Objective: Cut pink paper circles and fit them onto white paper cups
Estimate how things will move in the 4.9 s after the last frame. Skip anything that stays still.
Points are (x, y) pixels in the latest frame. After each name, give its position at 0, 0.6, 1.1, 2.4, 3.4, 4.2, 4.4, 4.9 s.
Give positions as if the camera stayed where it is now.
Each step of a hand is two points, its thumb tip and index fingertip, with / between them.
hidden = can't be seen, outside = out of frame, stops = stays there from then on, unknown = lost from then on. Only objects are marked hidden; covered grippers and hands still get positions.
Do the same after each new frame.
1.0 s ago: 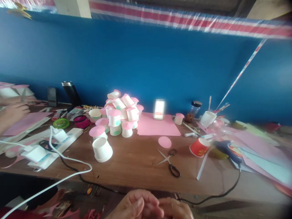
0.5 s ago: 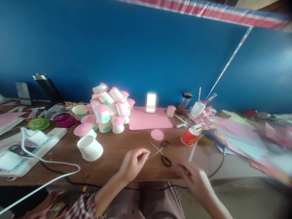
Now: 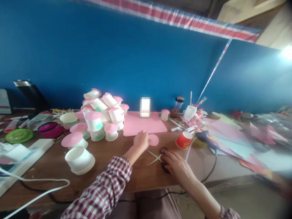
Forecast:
pink paper circle: (153, 140) (149, 137) (147, 138) hidden (149, 139) stops
stack of white paper cups: (80, 161) (80, 161) (80, 161) (108, 132) (110, 151) (98, 149) (97, 149) (95, 150)
white paper cup: hidden hidden hidden (114, 125) (147, 130) (129, 156) (131, 157) (135, 161)
left hand: (151, 138)/(148, 137) (146, 135)/(146, 136) (144, 136)/(144, 134) (134, 144)/(137, 147) (104, 151)/(106, 147) (90, 160)/(90, 154) (90, 160)/(83, 154) (95, 157)/(83, 151)
right hand: (169, 164)/(162, 157) (172, 163)/(165, 156) (172, 162)/(165, 157) (104, 135)/(115, 119) (143, 133)/(148, 125) (126, 163)/(133, 145) (128, 165)/(135, 145) (134, 170)/(138, 149)

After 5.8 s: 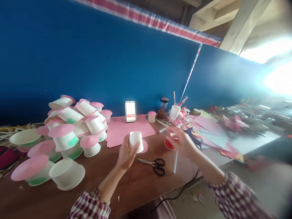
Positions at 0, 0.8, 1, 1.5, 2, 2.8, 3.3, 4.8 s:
white paper cup: (136, 142) (128, 140) (129, 140) (130, 145) (128, 155) (127, 154) (128, 155) (124, 152)
white marker with green end: (162, 123) (158, 119) (157, 118) (155, 116) (132, 138) (131, 142) (133, 143) (143, 142)
paper cup with pink top: (151, 117) (151, 117) (151, 117) (151, 117) (151, 117) (137, 122) (153, 116) (151, 116)
left hand: (139, 141)/(135, 135) (124, 137)/(128, 134) (123, 136)/(128, 134) (132, 141)/(130, 133) (132, 140)/(137, 139) (130, 138)/(133, 141) (131, 138)/(134, 141) (123, 137)/(129, 137)

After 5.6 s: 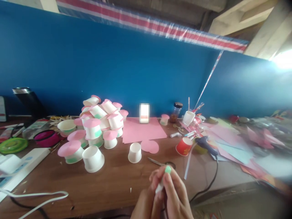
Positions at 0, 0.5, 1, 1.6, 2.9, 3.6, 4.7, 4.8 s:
white paper cup: (135, 153) (135, 153) (135, 153) (135, 153) (140, 136) (143, 136) (145, 140) (144, 140)
white marker with green end: (163, 181) (150, 176) (141, 173) (153, 169) (165, 142) (165, 140) (161, 145) (161, 145)
green marker cap: (168, 170) (166, 145) (170, 139) stops
right hand: (166, 171)/(157, 174) (167, 149)/(170, 147) (159, 148)/(159, 142) (150, 175)/(147, 161) (159, 138)/(157, 138) (160, 138)/(157, 138) (153, 144)/(152, 142) (153, 144)/(152, 142)

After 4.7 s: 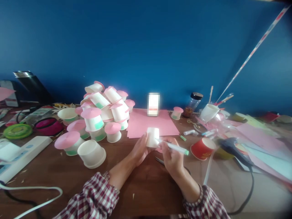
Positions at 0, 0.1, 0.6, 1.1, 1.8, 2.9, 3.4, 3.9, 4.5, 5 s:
right hand: (163, 144)/(161, 141) (162, 144)/(161, 142) (162, 144)/(161, 142) (162, 143)/(162, 141) (164, 143)/(163, 142) (162, 143)/(161, 143) (161, 144)/(161, 145) (164, 143)/(163, 141) (164, 142)/(162, 142) (167, 140)/(165, 141)

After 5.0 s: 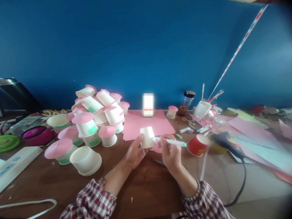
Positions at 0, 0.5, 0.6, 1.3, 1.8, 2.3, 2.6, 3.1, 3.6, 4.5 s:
white marker with green end: (171, 142) (171, 141) (171, 141) (168, 141) (168, 148) (166, 148) (167, 145) (168, 144) (168, 144) (165, 147)
left hand: (143, 134)/(150, 133) (142, 134)/(151, 134) (142, 134)/(151, 134) (142, 134)/(147, 133) (140, 133)/(147, 133) (139, 132)/(147, 132) (138, 131)/(147, 132) (138, 132)/(147, 132) (137, 131)/(146, 132) (137, 133)/(144, 135)
right hand: (162, 140)/(161, 140) (163, 139)/(161, 140) (162, 139)/(161, 141) (160, 141)/(159, 144) (157, 146)/(157, 143) (156, 146)/(155, 144) (157, 144)/(156, 144) (157, 144)/(156, 143) (157, 143)/(156, 145) (155, 146)/(154, 144)

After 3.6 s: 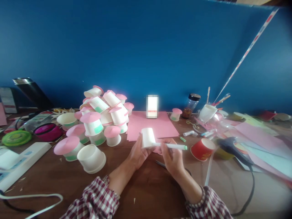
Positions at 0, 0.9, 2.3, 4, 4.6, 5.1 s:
white marker with green end: (172, 146) (169, 150) (168, 149) (165, 149) (166, 149) (167, 147)
right hand: (161, 145)/(160, 147) (160, 148)/(159, 146) stops

